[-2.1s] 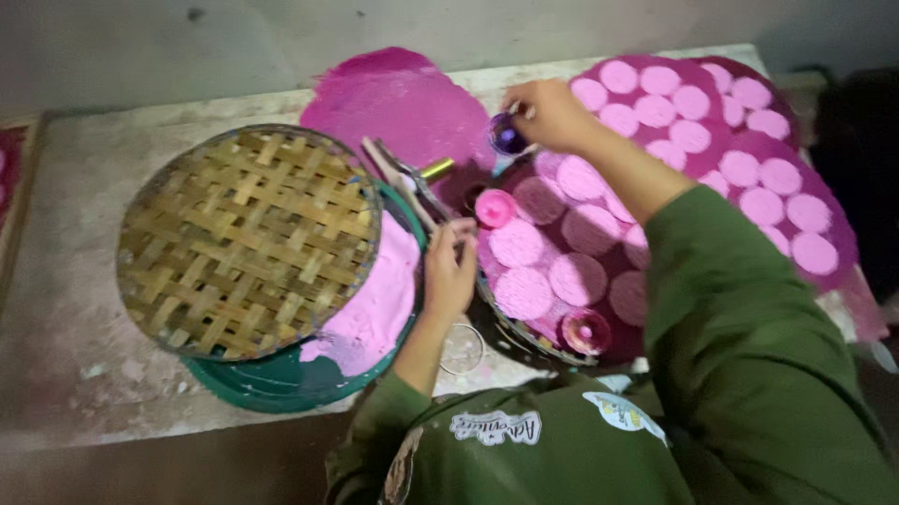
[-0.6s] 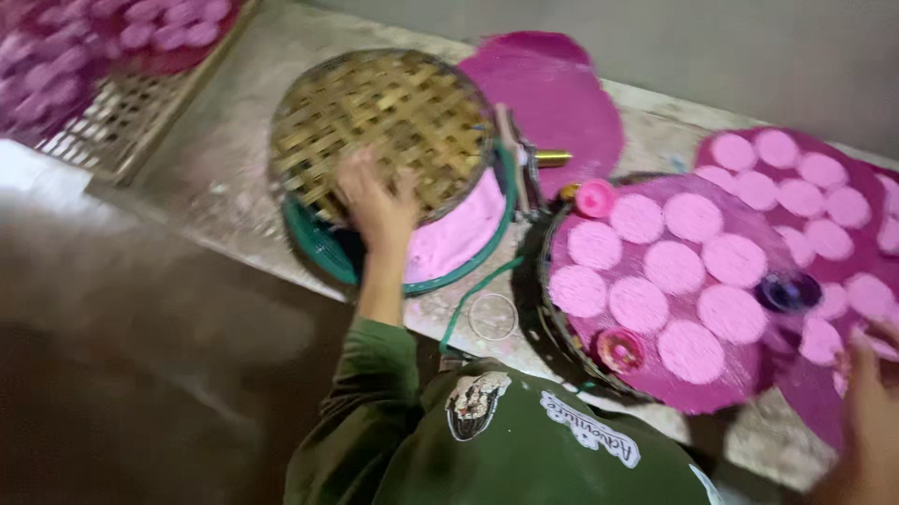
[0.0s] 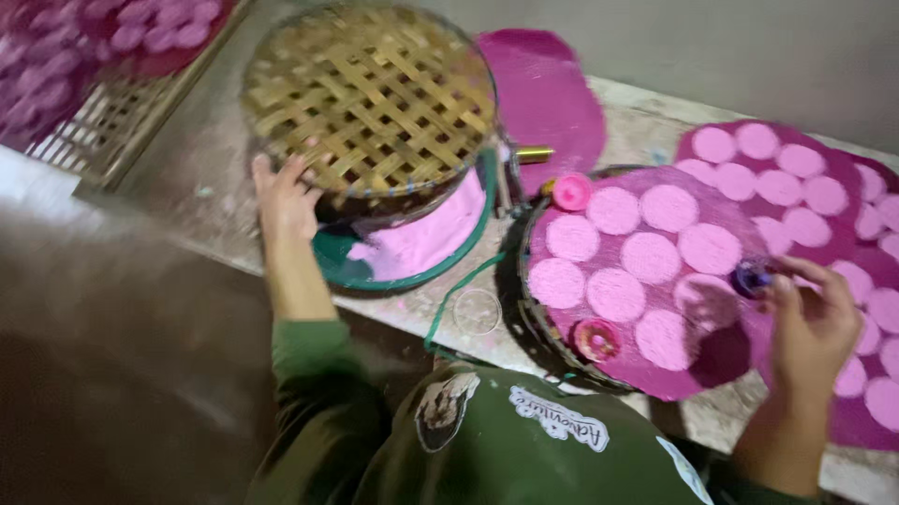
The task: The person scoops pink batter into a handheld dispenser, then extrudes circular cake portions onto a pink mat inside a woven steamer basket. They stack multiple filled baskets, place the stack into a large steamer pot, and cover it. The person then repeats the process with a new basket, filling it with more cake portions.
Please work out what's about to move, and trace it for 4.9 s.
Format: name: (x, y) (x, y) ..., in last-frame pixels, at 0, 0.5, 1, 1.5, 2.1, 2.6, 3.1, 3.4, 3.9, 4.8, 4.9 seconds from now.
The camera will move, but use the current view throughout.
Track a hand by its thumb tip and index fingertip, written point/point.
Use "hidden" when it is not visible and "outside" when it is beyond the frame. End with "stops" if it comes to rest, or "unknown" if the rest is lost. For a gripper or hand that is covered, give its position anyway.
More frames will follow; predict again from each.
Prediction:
woven bamboo tray: (369, 98) (685, 279) (632, 292) (650, 309) (650, 309) (650, 309) (650, 309) (650, 309) (650, 309) hidden hidden
pink mat with eight cakes: (860, 344) (860, 344) (860, 344) (860, 344) (833, 365) (871, 371) outside (771, 233) (641, 278) (640, 270) (640, 270)
left hand: (301, 159)/(273, 142) (524, 271)/(526, 241) (492, 283)/(483, 256) (705, 314)/(724, 290) (766, 314)/(722, 293) (794, 291)/(772, 283) outside/(887, 199) (644, 133)/(635, 139) (539, 255)/(524, 248) (482, 225)/(481, 201) (458, 219)/(457, 195)
right hand: (779, 287)/(787, 277) (798, 365)/(817, 338) (723, 362)/(766, 342) outside outside outside outside outside (805, 289)/(806, 289) (788, 255)/(791, 253) (677, 202)/(686, 190)

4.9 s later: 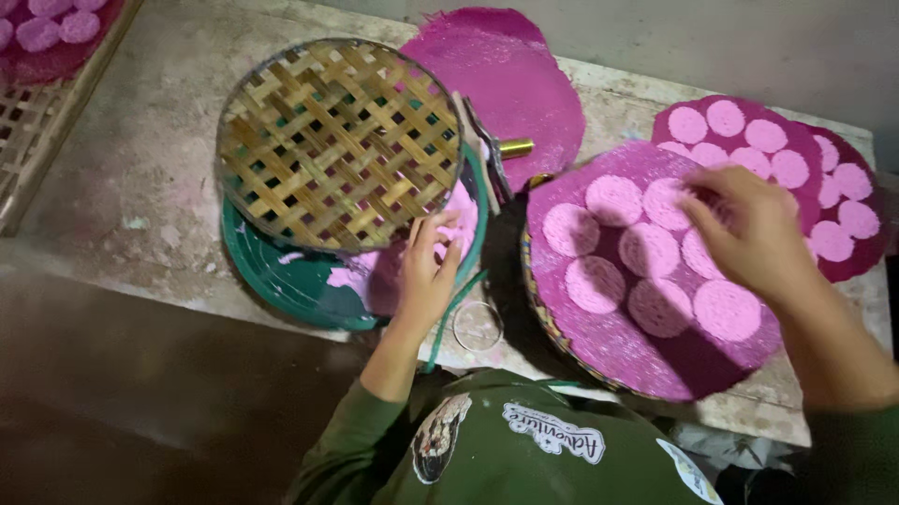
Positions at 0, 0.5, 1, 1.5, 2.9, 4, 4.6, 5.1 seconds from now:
woven bamboo tray: (339, 144) (329, 145) (330, 148) (336, 156) (340, 134) (697, 268) (634, 274) (630, 276)
blue plastic cup: hidden hidden hidden (558, 192) (599, 351) stops
orange plastic cup: hidden (555, 200) (562, 195) (572, 188) (758, 254) hidden hidden hidden
left hand: (460, 242)/(456, 217) (323, 237)/(324, 224) (333, 248)/(336, 240) (424, 277)/(432, 263) (278, 207)/(235, 202) (522, 296)/(525, 249) (484, 288)/(475, 261) (458, 294)/(461, 260)
right hand: (685, 210)/(692, 196) (564, 192)/(568, 182) (533, 181)/(538, 168) (565, 212)/(570, 169) (789, 277)/(807, 259) (813, 348)/(824, 308) (730, 338)/(773, 311) (863, 466)/outside

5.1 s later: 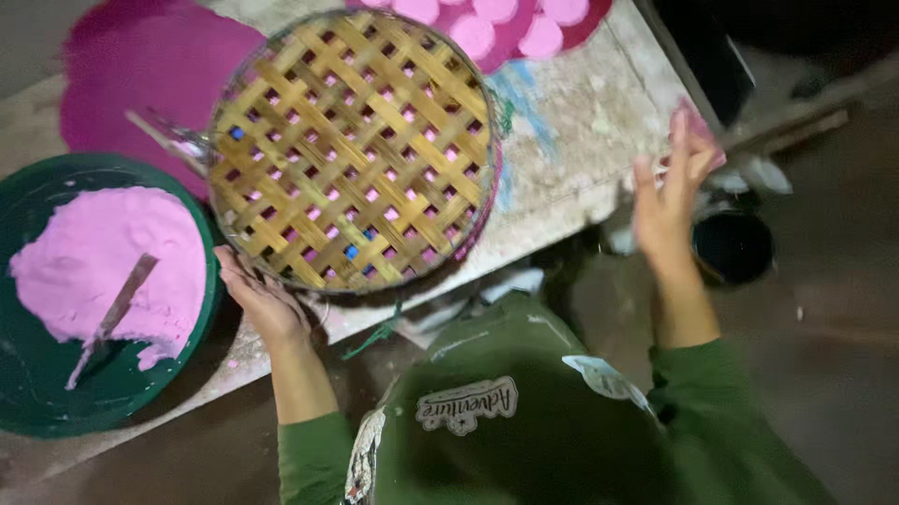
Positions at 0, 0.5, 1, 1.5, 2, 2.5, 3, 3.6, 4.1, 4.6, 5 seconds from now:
frayed pink mat with ten cakes: (457, 14) (457, 14) (457, 14) (457, 14) (457, 14) outside outside outside outside outside (326, 106)
left hand: (223, 272)/(223, 239) (219, 293)/(221, 257) (371, 330)/(314, 322) (406, 213)/(361, 177) outside outside outside outside outside outside (196, 199)/(191, 188)
right hand: (637, 163)/(678, 120) (670, 237)/(693, 210) (595, 93)/(588, 95) (541, 11)/(533, 15) outside outside outside outside outside outside outside

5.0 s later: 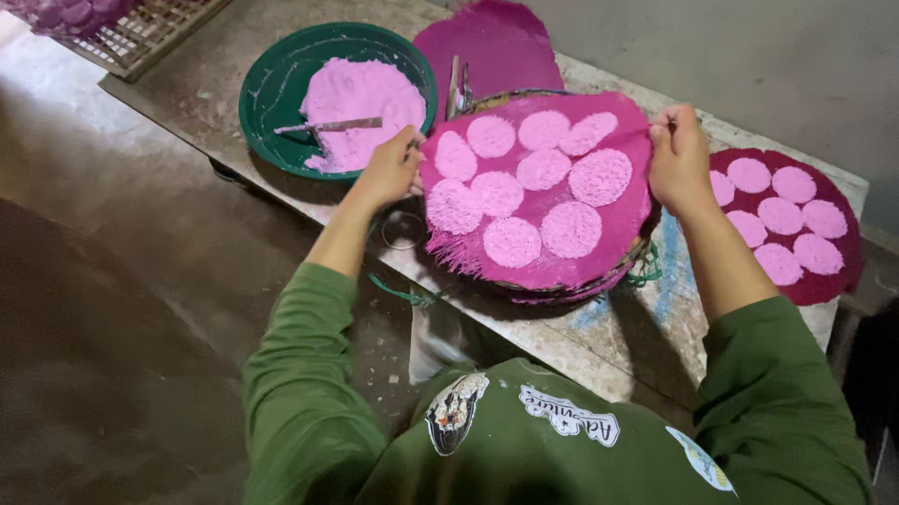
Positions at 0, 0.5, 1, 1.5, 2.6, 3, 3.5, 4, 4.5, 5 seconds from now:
frayed pink mat with ten cakes: (534, 185) (546, 183) (545, 189) (554, 188) (554, 188) (562, 188) (544, 196) stops
dark red mat with ten cakes: (780, 224) (780, 224) (780, 224) (780, 224) (780, 224) (780, 224) (780, 224) (780, 224) (736, 243) (784, 209)
left hand: (420, 152)/(425, 145) (436, 153)/(435, 143) (413, 143)/(443, 139) (395, 176)/(429, 185) (415, 186)/(415, 177) (433, 168)/(428, 165) (428, 168)/(419, 156) (799, 168)/(786, 160) (676, 196)/(650, 182) (744, 138)/(730, 134)
right hand: (655, 126)/(660, 125) (677, 172)/(684, 168) (672, 197)/(683, 189) (666, 252)/(668, 246) (652, 267)/(652, 258) (549, 287)/(554, 284) (673, 270)/(676, 255) (849, 289)/(861, 292) (848, 283)/(850, 288) outside

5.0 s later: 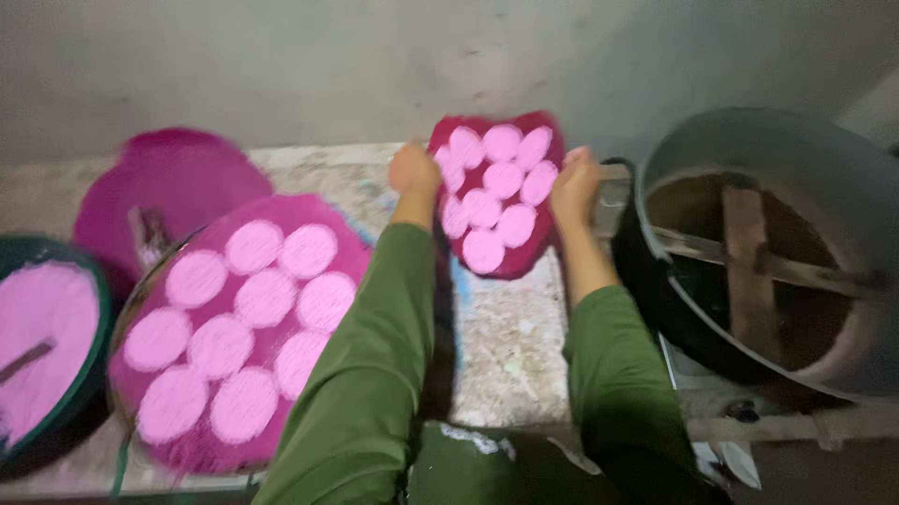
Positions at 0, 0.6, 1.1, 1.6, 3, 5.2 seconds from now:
dark red mat with ten cakes: (496, 189) (278, 214) (283, 283) (303, 274) (275, 305) (781, 177)
steamer basket with green string handles: (270, 352) (270, 352) (270, 352) (270, 352) (248, 364) (840, 291)
left hand: (429, 154)/(419, 154) (90, 200)/(84, 190) (119, 349)/(106, 340) (261, 442)/(288, 438) outside outside
right hand: (572, 160)/(568, 159) (379, 116)/(374, 114) (361, 212)/(365, 208) (423, 228)/(427, 232) (427, 176)/(426, 183) outside

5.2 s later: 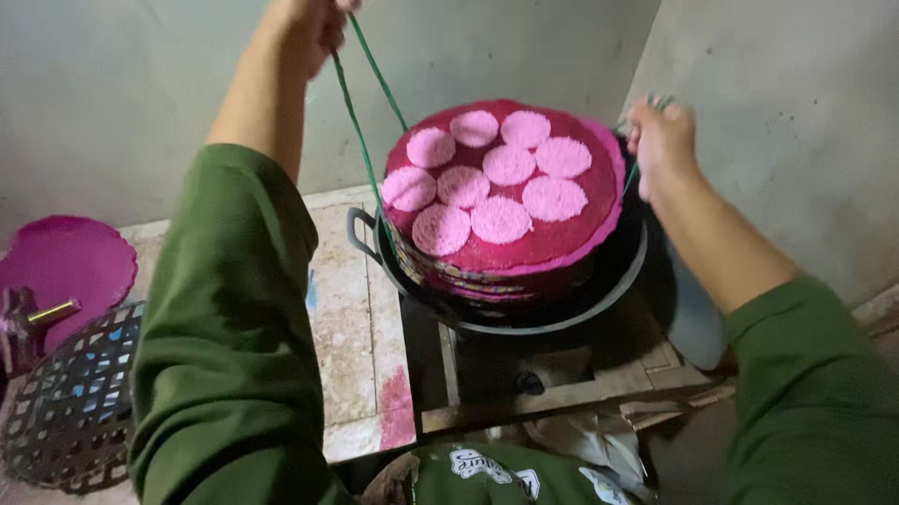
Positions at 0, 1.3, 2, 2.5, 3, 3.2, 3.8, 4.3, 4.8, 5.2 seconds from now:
dark red mat with ten cakes: (499, 185) (478, 222) (478, 222) hidden hidden hidden hidden hidden hidden hidden
steamer basket with green string handles: (499, 252) (485, 272) (485, 272) hidden hidden hidden hidden hidden hidden hidden
large metal pot lid: (688, 288) (658, 259) (647, 219) (558, 201) (515, 216) (509, 217) (516, 211) (419, 210) hidden hidden
left hand: outside (345, 330)/(349, 293) (280, 350)/(276, 323) (411, 330)/(399, 288) (425, 332)/(419, 295) (429, 330)/(419, 294) (427, 322)/(420, 284) outside/(216, 479) outside outside/(35, 503)
right hand: (635, 109)/(639, 117) (720, 228)/(707, 240) (743, 168)/(754, 183) (517, 138)/(555, 121) (484, 146)/(521, 138) (483, 147)/(517, 138) (500, 139)/(531, 140) (420, 204)/(441, 192) (204, 418)/(212, 394) (203, 424)/(214, 397)

